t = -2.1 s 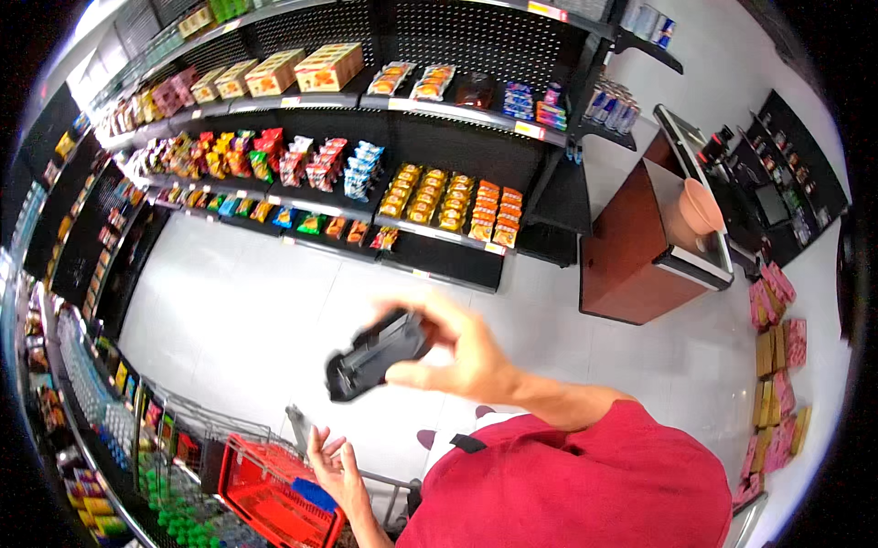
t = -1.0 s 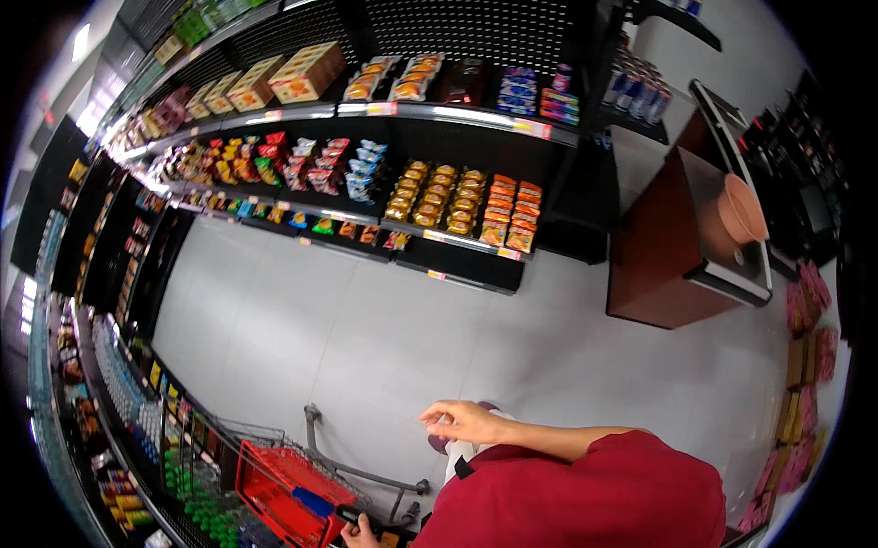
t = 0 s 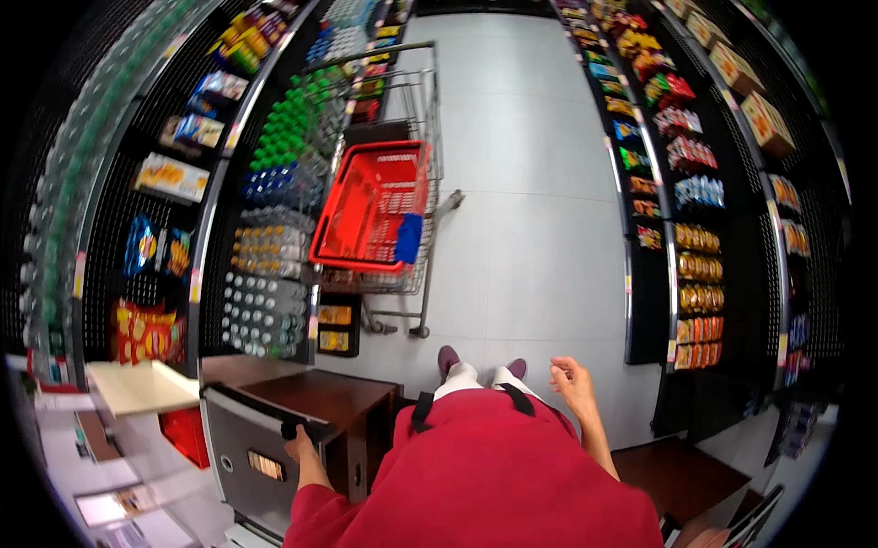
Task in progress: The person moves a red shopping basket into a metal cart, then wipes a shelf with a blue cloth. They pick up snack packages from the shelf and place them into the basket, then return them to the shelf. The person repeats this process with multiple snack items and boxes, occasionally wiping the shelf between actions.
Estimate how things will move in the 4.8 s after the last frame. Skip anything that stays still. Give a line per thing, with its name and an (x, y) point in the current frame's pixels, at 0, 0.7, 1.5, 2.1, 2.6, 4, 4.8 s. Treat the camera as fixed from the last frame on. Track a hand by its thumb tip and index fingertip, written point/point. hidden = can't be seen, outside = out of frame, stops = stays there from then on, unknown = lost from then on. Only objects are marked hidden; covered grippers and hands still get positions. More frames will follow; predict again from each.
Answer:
black plastic device: (289, 429) (271, 444) stops
metal shopping cart: (384, 167) (384, 167) (384, 167) (384, 167) (384, 172) (403, 164) (399, 158)
red shopping basket: (373, 205) (373, 205) (373, 205) (373, 205) (371, 209) (380, 198) (368, 189)
blue cloth: (409, 237) (409, 237) (409, 237) (409, 237) (407, 243) (423, 228) (392, 209)
left hand: (300, 423)/(294, 440) (283, 437)/(280, 451) (287, 382)/(279, 383) (352, 311)/(344, 321) (348, 298)/(343, 311) (364, 282)/(372, 286) (330, 264)/(322, 259)
right hand: (554, 369)/(553, 362) (509, 361)/(512, 351) (454, 323)/(457, 310) (418, 257)/(441, 239) (411, 254)/(433, 242) (433, 231)/(439, 225) (390, 243)/(395, 215)

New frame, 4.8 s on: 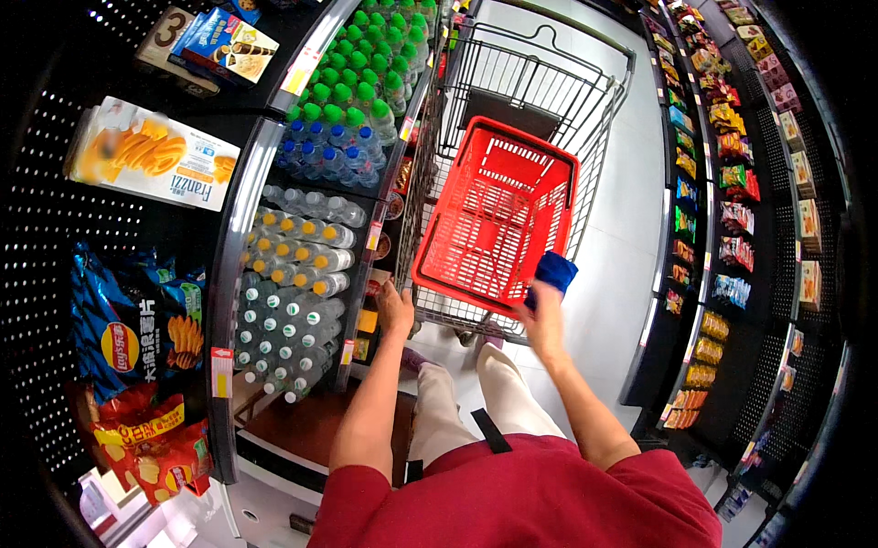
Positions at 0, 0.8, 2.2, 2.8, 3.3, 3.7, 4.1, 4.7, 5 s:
red shopping basket: (497, 219) (493, 236) (499, 238) (498, 245) (507, 250) (502, 244) (500, 249) (503, 245) (509, 240)
blue cloth: (551, 278) (551, 278) (551, 278) (551, 278) (551, 278) (551, 278) (560, 306) (568, 300) (489, 279)
left hand: (403, 291)/(388, 278) (404, 278)/(398, 274) (433, 297)/(416, 275) (430, 303)/(412, 278) (434, 307)/(412, 283) (426, 301)/(408, 276) (427, 302)/(404, 280) (431, 292)/(401, 269) (410, 273)/(428, 281)
right hand: (517, 309)/(534, 279) (462, 333)/(466, 318) (476, 328)/(478, 321) (475, 334)/(475, 329) (478, 338)/(476, 331) (479, 333)/(495, 309) (567, 308)/(580, 308) (568, 306)/(576, 310) (494, 282)/(501, 275)

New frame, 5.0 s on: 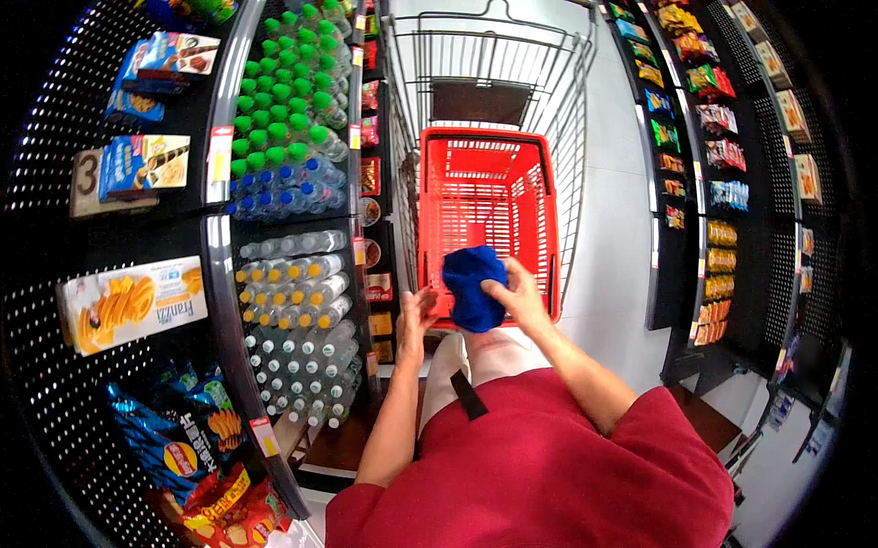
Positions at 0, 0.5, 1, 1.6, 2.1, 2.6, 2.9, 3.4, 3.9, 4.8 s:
blue cloth: (473, 288) (427, 292) stops
red chip bag with yellow band: (236, 512) (236, 512) (236, 512) (236, 512) (241, 513) (264, 525) (297, 504) (497, 274) (504, 274) (511, 267)
left hand: (402, 293)/(423, 290) (409, 308)/(391, 297) (400, 348)/(383, 338) (254, 533)/(239, 542) (253, 546)/(242, 542) outside (270, 521)/(265, 517) (316, 444)/(302, 425) (312, 433)/(305, 420) outside
right hand: (481, 282)/(487, 272) (448, 298)/(456, 279) (428, 321)/(418, 309) (358, 383)/(341, 375) (236, 521)/(204, 520) (261, 547)/(250, 543) (305, 520)/(297, 516) (506, 277)/(507, 271) (516, 265)/(520, 268) (519, 270)/(535, 246)

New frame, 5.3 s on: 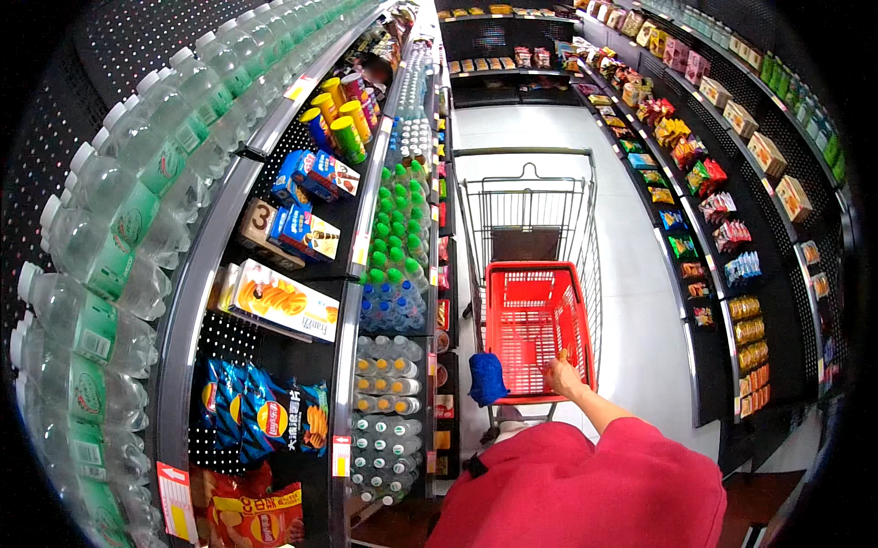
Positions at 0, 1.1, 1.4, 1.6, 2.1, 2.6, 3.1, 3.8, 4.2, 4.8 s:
red chip bag with yellow band: (257, 518) (389, 484) (440, 409) (472, 391) (555, 336) (544, 375) (547, 368) (532, 376) hidden hidden
red chip bag: (222, 489) (222, 489) (222, 489) (222, 489) (222, 489) (222, 489) (235, 501) (241, 509) (325, 537) (461, 364)
left hand: (228, 525)/(209, 522) (343, 500)/(344, 494) (435, 422)/(435, 413) (469, 386)/(473, 376) (446, 404)/(443, 385) (399, 458)/(391, 446) (233, 515)/(217, 510) (208, 535)/(206, 531) outside (456, 379)/(457, 369)
right hand: (547, 375)/(550, 367) (429, 463)/(404, 413) (470, 422)/(467, 402) (502, 385)/(504, 377) (563, 328)/(567, 327) (552, 360)/(554, 361) (563, 350)/(567, 346) (535, 363)/(535, 361) (469, 363)/(464, 362) (493, 378)/(489, 356)

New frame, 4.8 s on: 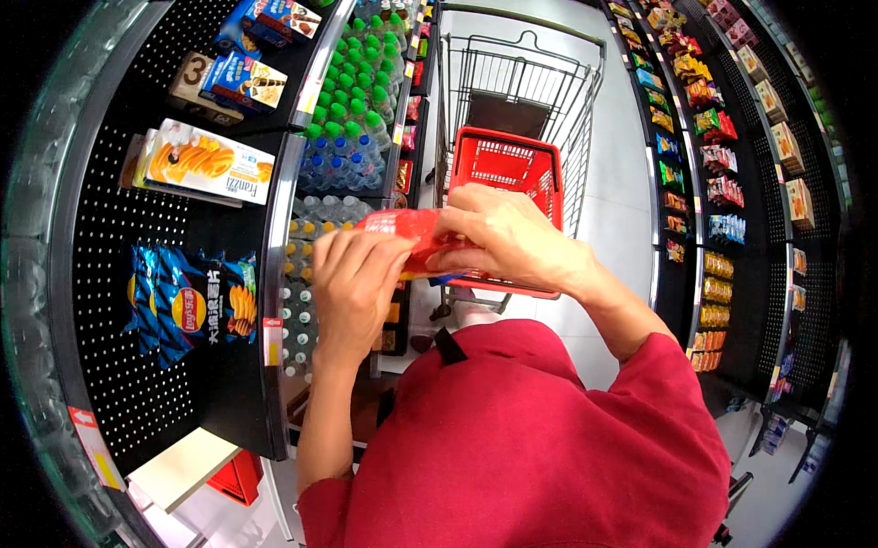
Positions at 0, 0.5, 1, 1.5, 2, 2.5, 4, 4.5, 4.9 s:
red chip bag: (407, 240) (486, 213) (486, 224) (486, 235) hidden hidden (478, 235) stops
blue Lay's chip bag: (204, 304) (204, 304) (204, 304) (204, 304) (215, 308) (347, 371) (526, 206) stops
left hand: (400, 258)/(403, 246) (423, 227)/(426, 207) (346, 333)/(343, 320) (200, 369)/(176, 365) (189, 352)/(187, 345) (304, 368)/(296, 361) (289, 329)/(248, 304) stops
right hand: (448, 263)/(446, 233) (508, 212)/(516, 207) (492, 226)/(500, 225) (501, 234)/(501, 231) (422, 244)/(417, 234) (355, 360)/(330, 339) (535, 198)/(540, 200) (537, 205)/(541, 206) (535, 198)/(540, 197)

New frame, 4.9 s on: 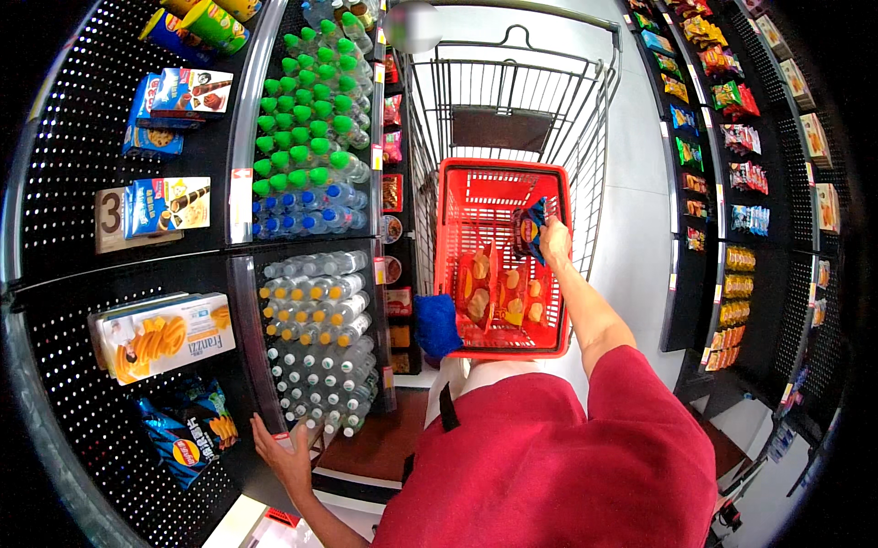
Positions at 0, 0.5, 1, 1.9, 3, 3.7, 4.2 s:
blue Lay's chip bag: (192, 436) (192, 436) (192, 436) (327, 462) (525, 223) (504, 218) (493, 228)
blue Lay's chip bag: (165, 429) (165, 429) (165, 429) (165, 429) (165, 429) (165, 429) (188, 405)
left hand: (300, 430)/(254, 415) (305, 430)/(259, 414) (197, 465)/(176, 470) (291, 472)/(283, 474) (349, 397)/(350, 384) (230, 437)/(220, 430) (164, 444)/(164, 446)
right hand: (542, 226)/(547, 223) (555, 222)/(554, 211) (514, 271)/(510, 259) (351, 494)/(315, 484) (542, 215)/(549, 215) (530, 221)/(531, 215) (517, 258)/(513, 256)

